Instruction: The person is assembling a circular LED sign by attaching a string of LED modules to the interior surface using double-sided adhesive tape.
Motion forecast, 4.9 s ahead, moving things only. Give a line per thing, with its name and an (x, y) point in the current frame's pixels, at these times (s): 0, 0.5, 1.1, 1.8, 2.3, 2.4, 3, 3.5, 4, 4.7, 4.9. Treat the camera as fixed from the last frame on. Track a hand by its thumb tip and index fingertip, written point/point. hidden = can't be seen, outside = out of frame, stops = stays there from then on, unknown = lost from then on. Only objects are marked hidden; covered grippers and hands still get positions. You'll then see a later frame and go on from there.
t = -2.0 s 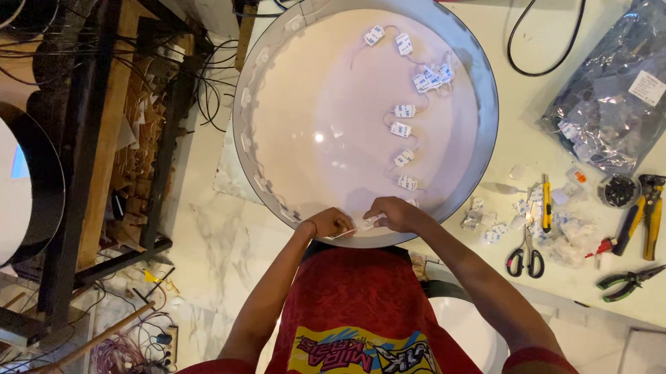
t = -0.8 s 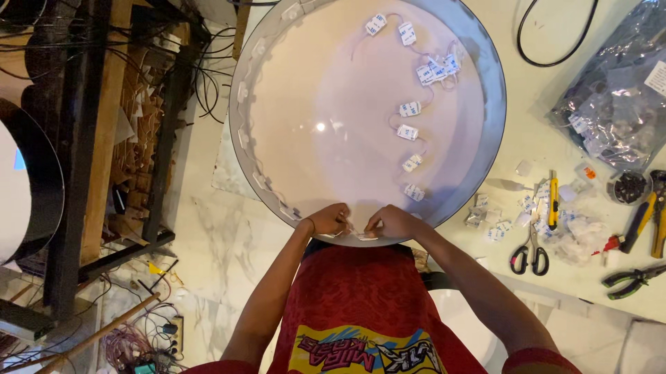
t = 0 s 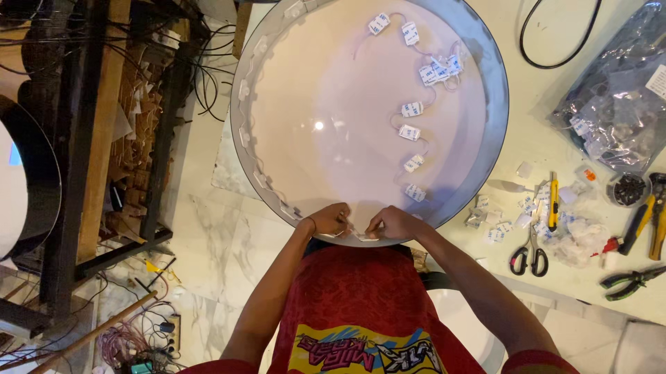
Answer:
string of white LED modules: (414, 163) (414, 164) (413, 162) (414, 163) (391, 178) (389, 178) (388, 173) stops
left hand: (346, 226)/(347, 218) (347, 228)/(348, 218) (317, 188)/(332, 185) (289, 218)/(259, 196) (264, 202)/(240, 168) (261, 190)/(236, 160) (360, 222)/(362, 222) (356, 216)/(360, 222) stops
right hand: (368, 239)/(366, 236) (368, 239)/(367, 236) (371, 246)/(371, 235) (387, 225)/(386, 218) (365, 236)/(361, 235) (364, 238)/(360, 231) (367, 223)/(361, 215) (363, 224)/(363, 225) stops

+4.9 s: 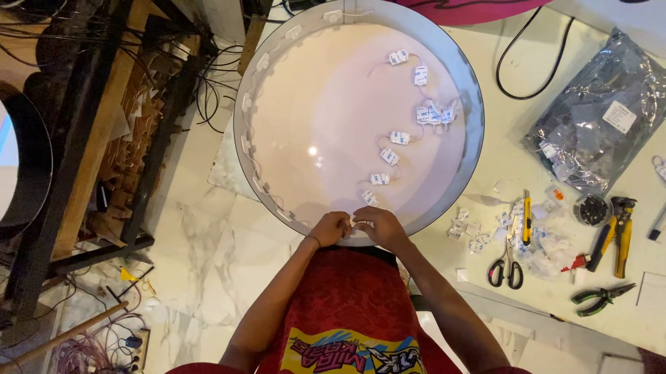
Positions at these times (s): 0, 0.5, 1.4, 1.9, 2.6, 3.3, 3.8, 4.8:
right hand: (356, 224)/(353, 223) (355, 224)/(354, 224) (359, 219)/(360, 223) (360, 225)/(355, 224) (356, 224)/(357, 224) (390, 208)/(391, 206) (358, 221)/(359, 216) (392, 210)/(388, 208)

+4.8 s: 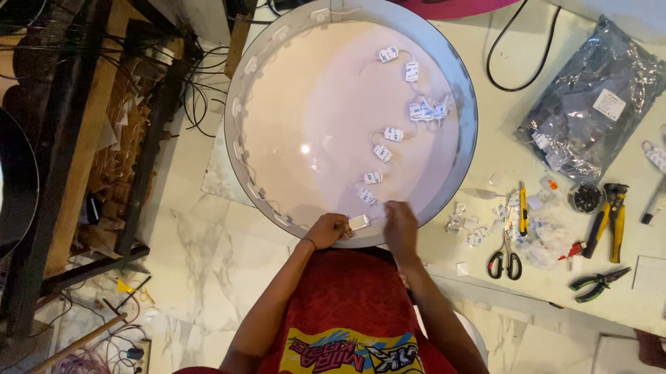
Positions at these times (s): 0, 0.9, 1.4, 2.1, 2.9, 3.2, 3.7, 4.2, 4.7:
string of white LED modules: (373, 178) (367, 183) (373, 180) (383, 182) stops
left hand: (348, 226)/(350, 231) (346, 223)/(351, 221) (336, 229)/(347, 230) (339, 226)/(349, 228) (341, 228)/(346, 224) (341, 229)/(346, 224) (341, 229)/(344, 220) (341, 229)/(339, 220) (341, 227)/(338, 219)
right hand: (389, 208)/(385, 206) (369, 221)/(352, 202) (372, 212)/(361, 209) (365, 211)/(364, 211) (363, 223)/(357, 216) (365, 221)/(358, 214) (361, 223)/(359, 224) (360, 228)/(359, 229) (362, 230)/(360, 229)

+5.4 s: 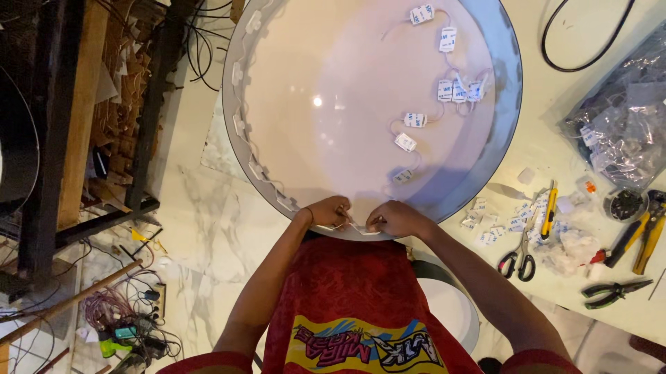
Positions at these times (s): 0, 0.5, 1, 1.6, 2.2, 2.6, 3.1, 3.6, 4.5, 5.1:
string of white LED modules: (403, 177) (403, 177) (402, 178) (399, 181) (393, 190) stops
left hand: (348, 221)/(347, 211) (346, 219)/(347, 210) (349, 221)/(351, 212) (296, 219)/(266, 211) (292, 217)/(262, 194) (295, 223)/(296, 203) (296, 207)/(289, 195) (268, 161)/(263, 143) (302, 66)/(293, 40) (369, 45)/(370, 6)
right hand: (367, 229)/(366, 228) (369, 241)/(369, 230) (370, 239)/(368, 230) (371, 242)/(369, 234) (356, 246)/(353, 234) stops

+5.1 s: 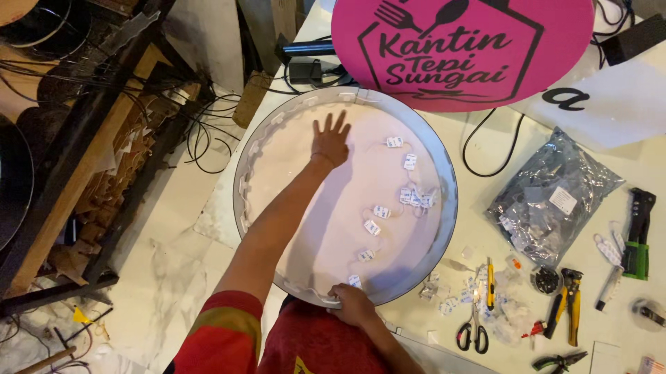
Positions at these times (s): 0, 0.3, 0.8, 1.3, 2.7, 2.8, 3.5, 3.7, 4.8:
left hand: (347, 148)/(349, 125) (322, 187)/(325, 173) (271, 284)/(270, 268) (270, 268)/(269, 256) (267, 270)/(259, 257) (266, 273)/(251, 263) (247, 279)/(241, 270) (241, 282)/(241, 275) (336, 302)/(338, 296)
right hand: (329, 312)/(330, 297) (326, 317)/(329, 294) (336, 292)/(326, 284) (344, 282)/(340, 261) (293, 210)/(290, 182) (291, 217)/(285, 191) (287, 250)/(269, 238) (298, 261)/(281, 251) (367, 298)/(358, 295)

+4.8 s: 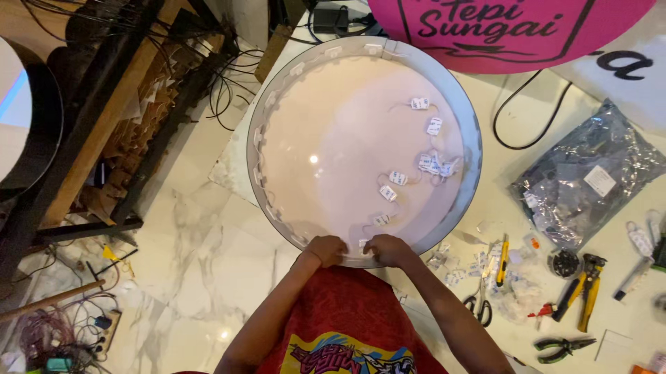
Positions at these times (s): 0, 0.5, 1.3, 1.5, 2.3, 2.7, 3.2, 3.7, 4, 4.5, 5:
string of white LED modules: (382, 219) (405, 219) (406, 222) (407, 222) (407, 223) (406, 224) (407, 227) (409, 225) (406, 226) (410, 225) (408, 214)
left hand: (342, 257)/(346, 252) (366, 253)/(368, 249) (365, 246)/(369, 243) (363, 244)/(367, 243) (364, 242)/(366, 239) (365, 244)/(366, 242) (365, 246)/(370, 246) (368, 250)/(372, 246) (370, 253)/(374, 253) (359, 245)/(370, 247) (356, 247)/(368, 253)
right hand: (374, 257)/(365, 253) (376, 252)/(375, 241) (371, 245)/(368, 239) (372, 243)/(370, 242) (374, 243)/(373, 245) (376, 244)/(376, 247) (383, 251)/(378, 252) (417, 240)/(411, 238) (449, 268)/(444, 251) (387, 243)/(378, 234) (383, 244)/(382, 242)

